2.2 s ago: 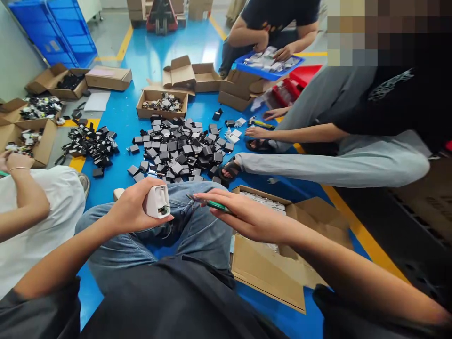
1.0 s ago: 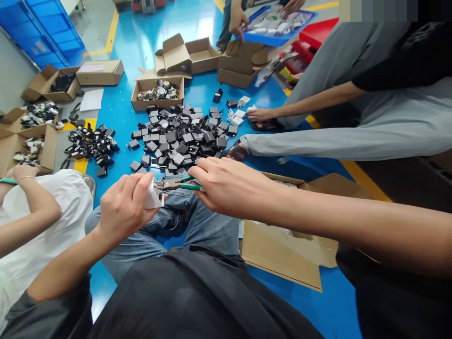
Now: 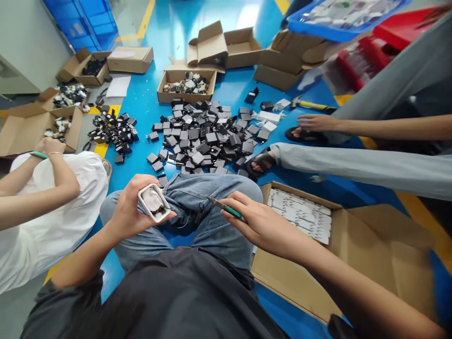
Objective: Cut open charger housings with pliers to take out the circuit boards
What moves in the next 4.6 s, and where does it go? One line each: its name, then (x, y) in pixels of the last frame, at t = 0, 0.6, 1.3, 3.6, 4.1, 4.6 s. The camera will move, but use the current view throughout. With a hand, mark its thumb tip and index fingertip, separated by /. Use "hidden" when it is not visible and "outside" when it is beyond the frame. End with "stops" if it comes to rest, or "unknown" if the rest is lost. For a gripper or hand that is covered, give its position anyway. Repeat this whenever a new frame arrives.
green-handled pliers: (225, 206) (208, 187) (179, 176) hidden hidden hidden
right hand: (220, 210)/(215, 207) (205, 192)/(207, 196) (186, 178)/(186, 179) (188, 181)/(186, 183) (190, 181)/(185, 179) (182, 170)/(182, 171)

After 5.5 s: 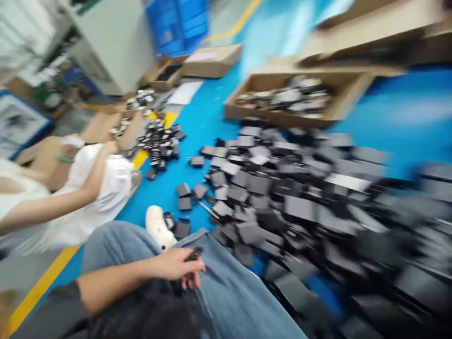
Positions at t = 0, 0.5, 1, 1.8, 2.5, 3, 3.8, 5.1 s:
green-handled pliers: (192, 256) (185, 258) (145, 252) (139, 234) (142, 240) (147, 234) (155, 221) (149, 223)
white charger: hidden hidden hidden (134, 239) (84, 224) (80, 232) (88, 170) (93, 169)
left hand: (206, 265)/(200, 272) (197, 272)/(200, 273) (137, 232)/(168, 233) (128, 246)/(140, 223) (69, 208)/(93, 203) (64, 213)/(96, 209) (93, 174)/(90, 166) (94, 177)/(93, 172)

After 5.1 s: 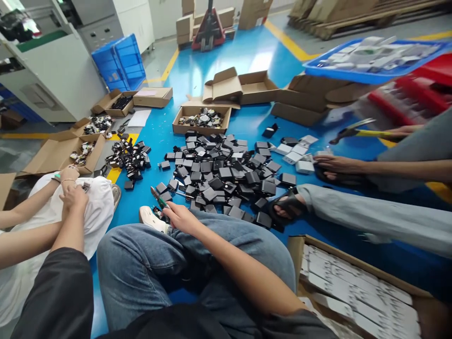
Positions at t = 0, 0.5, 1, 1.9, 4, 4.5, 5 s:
green-handled pliers: (160, 200) (159, 197) (163, 202) (172, 207) (183, 211) stops
white charger housing: hidden hidden hidden hidden hidden (297, 168) (260, 178)
right hand: (165, 209)/(164, 216) (165, 207)/(166, 212) (163, 211)/(162, 217) (168, 213)/(171, 219) (254, 209)/(253, 208) (290, 168)/(303, 167) (260, 187)/(264, 169)

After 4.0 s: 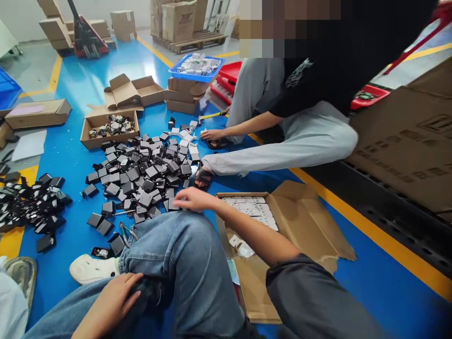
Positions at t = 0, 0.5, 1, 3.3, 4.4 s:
green-handled pliers: (128, 235) (128, 235) (128, 235) (81, 216) (90, 230)
white charger housing: hidden (195, 151) (170, 172) hidden (54, 267)
right hand: (177, 201)/(177, 200) (191, 152)/(197, 149) (173, 180)/(170, 164) (100, 240)/(98, 229) (85, 262)/(83, 254)

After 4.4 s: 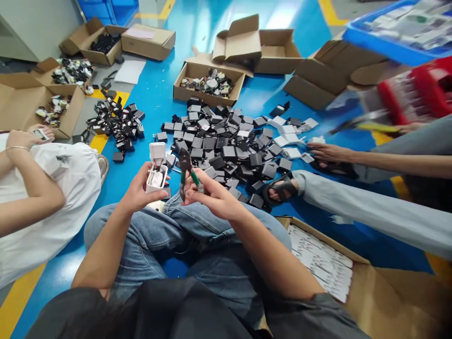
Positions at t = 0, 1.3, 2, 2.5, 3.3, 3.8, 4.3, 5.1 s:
green-handled pliers: (186, 168) (233, 195) (188, 221) (175, 223) (187, 288) (316, 223) (193, 212) (181, 194)
white charger housing: (156, 179) (164, 186) (153, 220) (139, 231) (142, 308) (103, 274) (120, 230) (154, 199)
circuit board with white plug cap: (157, 153) (163, 166) (174, 208) (162, 227) (173, 283) (298, 204) (170, 199) (168, 193)
left hand: (167, 194)/(164, 169) (176, 205)/(164, 174) (168, 232)/(158, 201) (155, 234)/(142, 215) (144, 312)/(145, 276) (113, 272)/(105, 245) (120, 248)/(140, 212) (166, 202)/(163, 190)
right hand: (188, 192)/(184, 184) (213, 210)/(193, 192) (207, 248)/(191, 216) (196, 254)/(193, 229) (223, 319)/(226, 309) (301, 250)/(317, 261) (203, 231)/(196, 229) (209, 211)/(194, 190)

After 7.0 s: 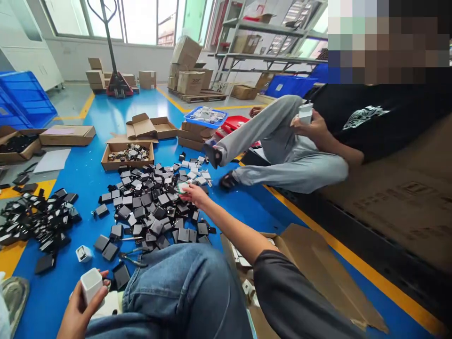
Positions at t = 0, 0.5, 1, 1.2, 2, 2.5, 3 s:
white charger housing: (92, 284) (86, 290) (79, 297) (54, 286) (39, 295) (54, 296) (80, 286)
open white charger: (84, 254) (84, 254) (84, 254) (84, 254) (86, 256) (112, 289) (124, 279)
right hand: (180, 180)/(179, 182) (178, 161)/(179, 163) (152, 207)/(148, 205) (133, 228)/(129, 227) (86, 266)/(76, 253) (110, 310)/(96, 283) (123, 298)/(111, 272)

